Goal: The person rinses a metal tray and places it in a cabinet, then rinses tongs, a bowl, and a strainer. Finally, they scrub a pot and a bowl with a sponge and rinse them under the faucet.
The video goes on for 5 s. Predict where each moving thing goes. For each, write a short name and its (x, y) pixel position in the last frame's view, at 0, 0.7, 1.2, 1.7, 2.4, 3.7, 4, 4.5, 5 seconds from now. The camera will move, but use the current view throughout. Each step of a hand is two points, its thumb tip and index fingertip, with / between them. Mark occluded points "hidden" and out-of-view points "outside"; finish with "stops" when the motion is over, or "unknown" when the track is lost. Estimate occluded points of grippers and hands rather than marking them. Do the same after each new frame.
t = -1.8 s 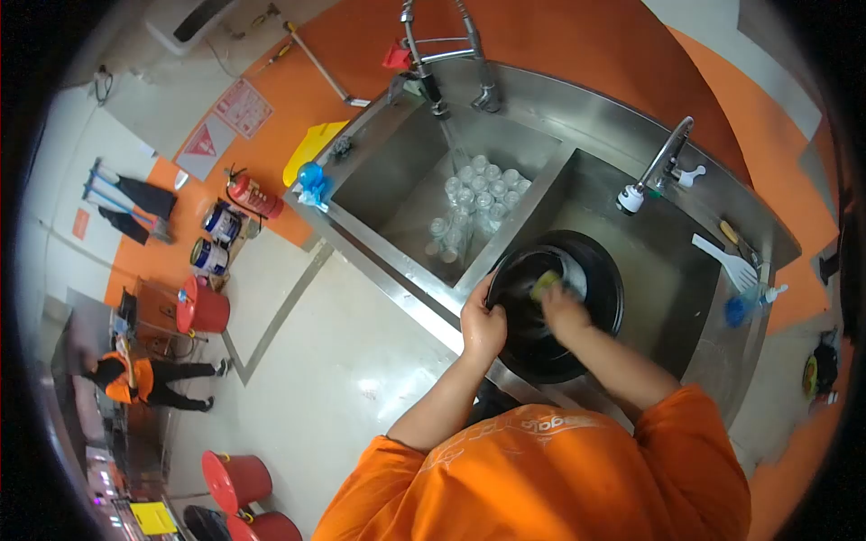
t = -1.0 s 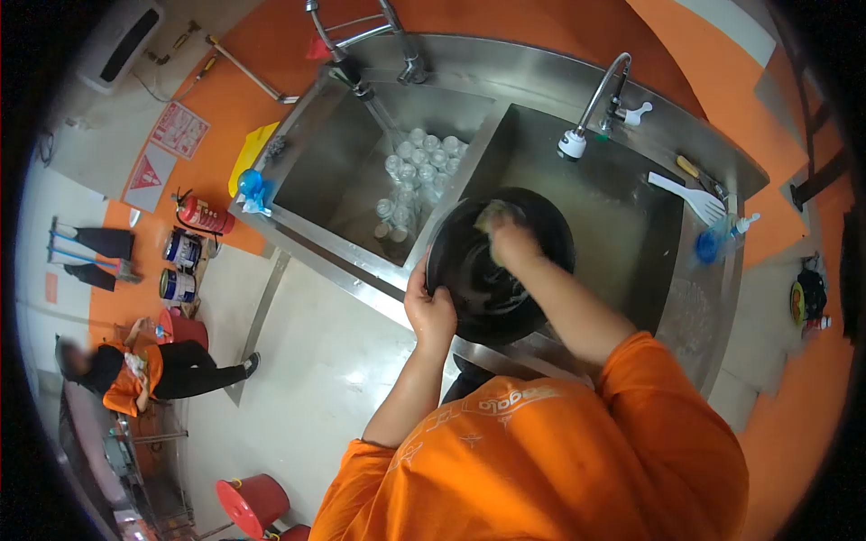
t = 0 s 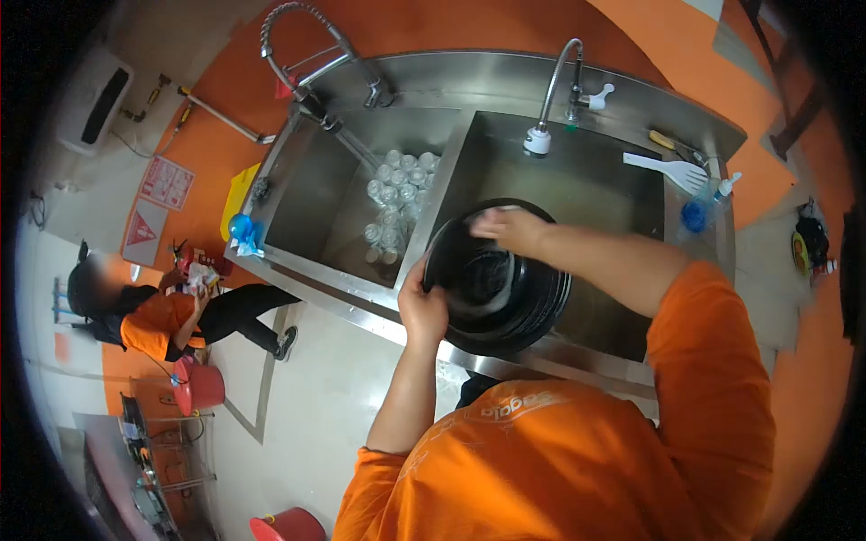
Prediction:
silver pot with black interior: (497, 277) (525, 209) (544, 220) (532, 235) (530, 231) (499, 228) (519, 237) (505, 270) (459, 216)
yellow sponge: (490, 220) (531, 269) (599, 295) (593, 189) (578, 168) (540, 225) (565, 193) hidden hidden
left hand: (435, 289)/(433, 254) (518, 273)/(521, 252) (466, 239)/(495, 237) (508, 224)/(502, 242) (450, 217)/(468, 222) (430, 237)/(452, 228) (483, 243)/(490, 260) (510, 250)/(489, 249) (397, 225)/(419, 218)
right hand: (508, 246)/(500, 236) (539, 213)/(522, 212) (597, 267)/(582, 251) (596, 221)/(594, 197) (589, 180)/(574, 184) (555, 242)/(555, 224) (567, 226)/(567, 201) (528, 270)/(523, 251) (564, 186)/(543, 193)

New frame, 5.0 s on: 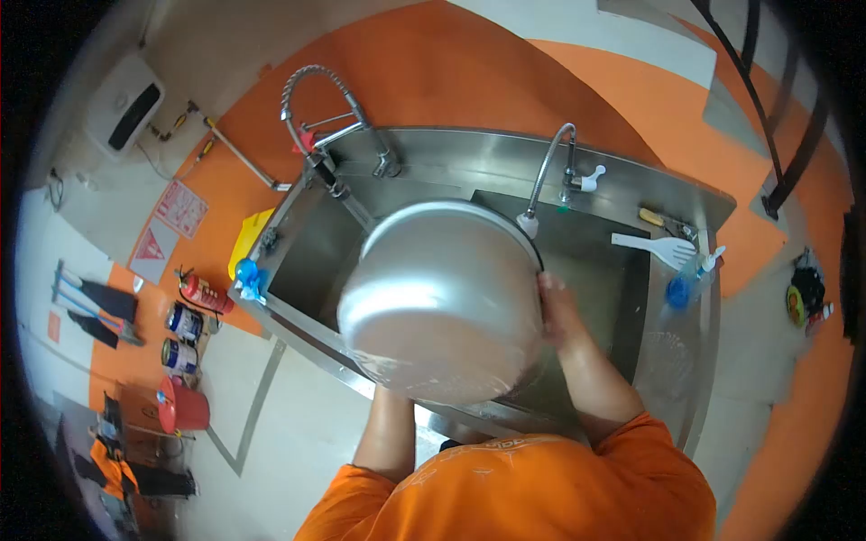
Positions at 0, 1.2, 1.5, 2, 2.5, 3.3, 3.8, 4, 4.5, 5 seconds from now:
silver pot with black interior: (441, 300) (485, 308) (477, 306) (510, 315) (513, 317) (519, 314) (517, 325) (536, 324) (536, 307) (516, 295)
yellow sponge: hidden (484, 258) (453, 349) (446, 325) (496, 269) (471, 323) (542, 341) (547, 366) (680, 343) (680, 343)
left hand: (387, 302)/(407, 298) (461, 364)/(462, 348) (454, 361)/(459, 352) (477, 372)/(478, 356) (476, 371)/(474, 352) (481, 366)/(478, 346) (483, 376)/(485, 363) (503, 368)/(509, 364) (512, 337)/(516, 339) (499, 326)/(501, 331)
right hand: (538, 277)/(520, 282) (487, 286)/(485, 271) (453, 353)/(448, 348) (441, 312)/(436, 307) (515, 293)/(500, 278) (487, 337)/(475, 321) (523, 364)/(528, 355) (547, 391)/(547, 371) (635, 288)/(641, 270) (572, 224)/(578, 211)

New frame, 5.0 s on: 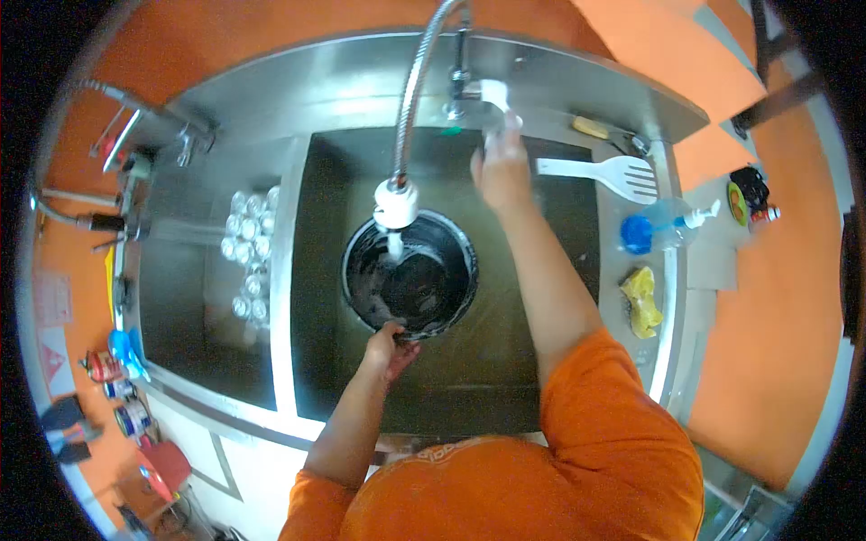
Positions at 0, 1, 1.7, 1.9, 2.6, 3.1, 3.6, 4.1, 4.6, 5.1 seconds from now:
silver pot with black interior: (409, 273) (416, 294) (441, 292) (456, 269) (400, 231) (390, 263) (406, 296) (416, 291) (447, 301) (375, 292)
left hand: (399, 326)/(403, 328) (411, 343)/(390, 339) (432, 249)/(430, 227) (384, 224)/(402, 223) (357, 266)/(362, 268) (370, 310)/(379, 305) (382, 339)/(390, 340) (394, 337)/(398, 328) (411, 349)/(416, 343) (364, 346)/(335, 335)
right hand: (474, 159)/(482, 137) (360, 275)/(377, 257) (482, 247)/(480, 266) (533, 225)/(515, 237) (374, 300)/(368, 279) (380, 196)/(371, 198) (371, 254)/(377, 247) (375, 318)/(369, 310) (380, 293)/(378, 284) (434, 254)/(435, 242)

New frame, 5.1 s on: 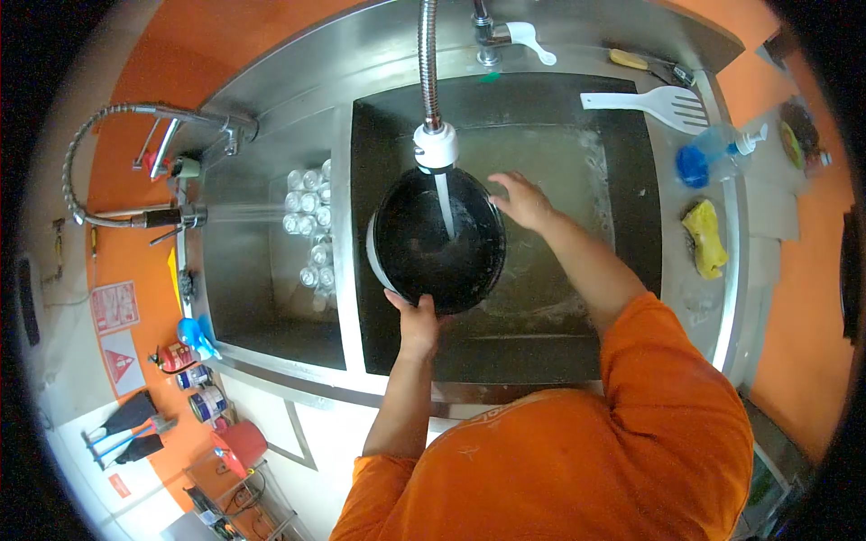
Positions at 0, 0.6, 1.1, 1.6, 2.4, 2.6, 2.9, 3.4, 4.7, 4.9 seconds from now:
silver pot with black interior: (436, 241) (408, 215) (441, 215) (478, 212) (494, 240) (490, 239) (493, 218) (488, 194) (421, 212) (419, 230)
left hand: (427, 295)/(399, 287) (408, 286)/(357, 271) (428, 285)/(380, 265) (445, 275)/(411, 249) (444, 222)/(434, 212) (457, 187)/(447, 175) (472, 170)/(466, 147) (416, 155)/(414, 152) (440, 234)/(377, 210) (471, 264)/(386, 229)
right hand: (491, 199)/(491, 187) (445, 254)/(441, 240) (454, 210)/(452, 186) (438, 223)/(430, 181) (508, 266)/(518, 260) (517, 206)/(526, 216) (536, 170)/(545, 193) (562, 167)/(542, 178) (443, 172)/(439, 164) (413, 198)/(413, 184)

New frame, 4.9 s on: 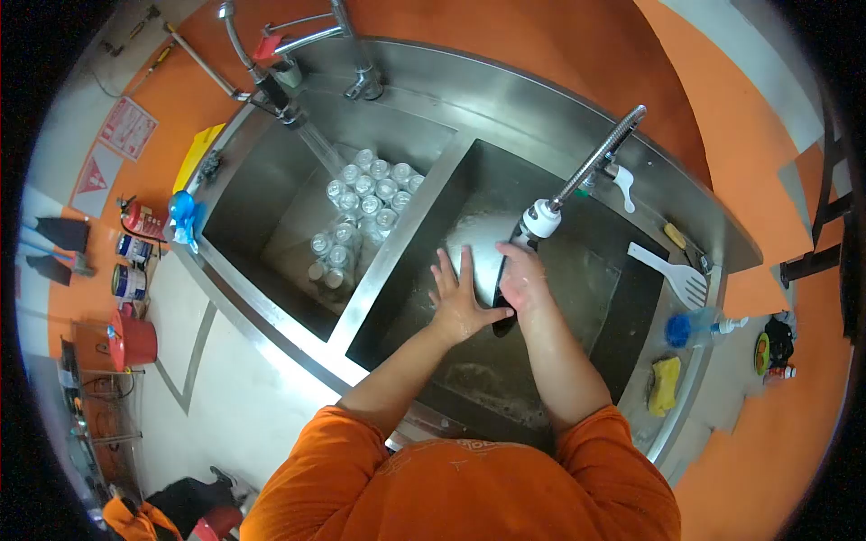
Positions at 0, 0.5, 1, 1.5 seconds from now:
silver pot with black interior: (484, 268) (496, 273) (452, 305) (432, 307)
left hand: (505, 315)/(460, 251) (466, 327)/(445, 301) (414, 362)/(400, 333) (398, 373)/(363, 335)
right hand: (500, 242)/(499, 232) (449, 298)/(446, 280) (553, 311)/(553, 305) (548, 295)/(544, 287)

